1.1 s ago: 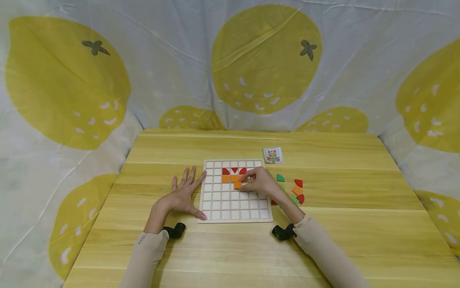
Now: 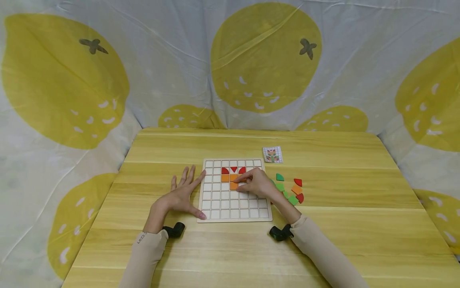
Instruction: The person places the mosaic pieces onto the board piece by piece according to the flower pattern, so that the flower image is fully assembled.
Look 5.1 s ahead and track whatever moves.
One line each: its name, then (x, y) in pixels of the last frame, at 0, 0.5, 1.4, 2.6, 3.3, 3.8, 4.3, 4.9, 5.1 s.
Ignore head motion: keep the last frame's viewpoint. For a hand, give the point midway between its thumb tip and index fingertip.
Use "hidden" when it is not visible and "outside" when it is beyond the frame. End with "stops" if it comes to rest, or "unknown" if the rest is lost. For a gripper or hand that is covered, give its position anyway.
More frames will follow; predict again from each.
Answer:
teal quarter-circle tile: (280, 178) (280, 178) (280, 178) (278, 178) (261, 180) (244, 185) stops
right hand: (230, 187) (251, 178) (278, 175) (273, 181) (256, 182) (239, 187) (238, 186) (256, 175) (264, 176)

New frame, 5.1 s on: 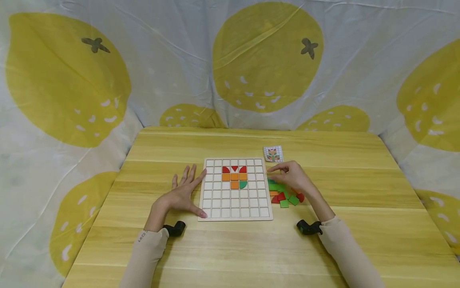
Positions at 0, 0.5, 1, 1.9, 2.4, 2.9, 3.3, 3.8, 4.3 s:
right hand: (264, 176) (267, 178) (272, 175) (272, 177) stops

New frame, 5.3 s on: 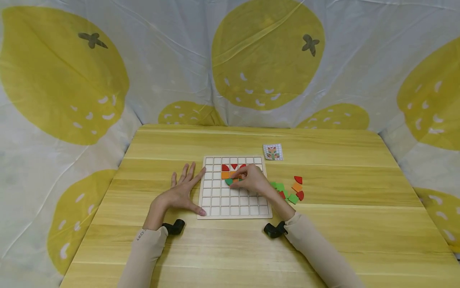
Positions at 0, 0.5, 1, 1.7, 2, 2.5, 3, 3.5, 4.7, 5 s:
right hand: (226, 184) (223, 184) (222, 184) (248, 176) (263, 177) (270, 183) (270, 184) (273, 180) stops

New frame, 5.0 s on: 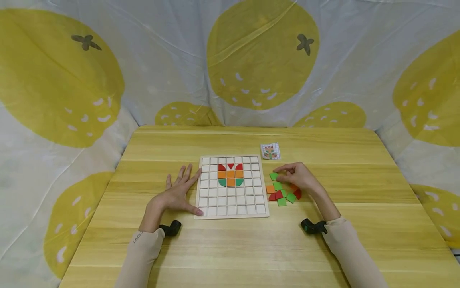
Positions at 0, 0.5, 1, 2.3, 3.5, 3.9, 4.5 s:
light green square tile: (274, 176) (275, 175) (260, 175) (232, 186) stops
right hand: (271, 176) (272, 177) (258, 177) (228, 186) (255, 181) (270, 181) (273, 189)

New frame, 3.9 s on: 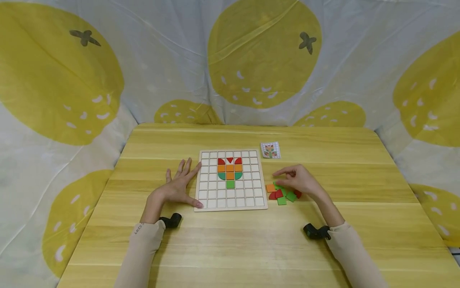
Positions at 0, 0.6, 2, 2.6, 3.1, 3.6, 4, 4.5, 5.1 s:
red quarter-circle tile: (278, 194) (278, 194) (267, 183) (242, 183) stops
right hand: (271, 180) (274, 188) (263, 184) (238, 184) (236, 184) (236, 185) (236, 185) (237, 185) (252, 178)

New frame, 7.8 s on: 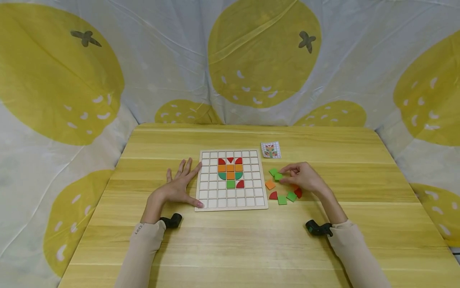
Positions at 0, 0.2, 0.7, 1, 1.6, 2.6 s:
light green square tile: (278, 177) (269, 177) (250, 182) stops
right hand: (275, 179) (266, 180) (247, 184) (247, 184) (245, 185) (265, 176)

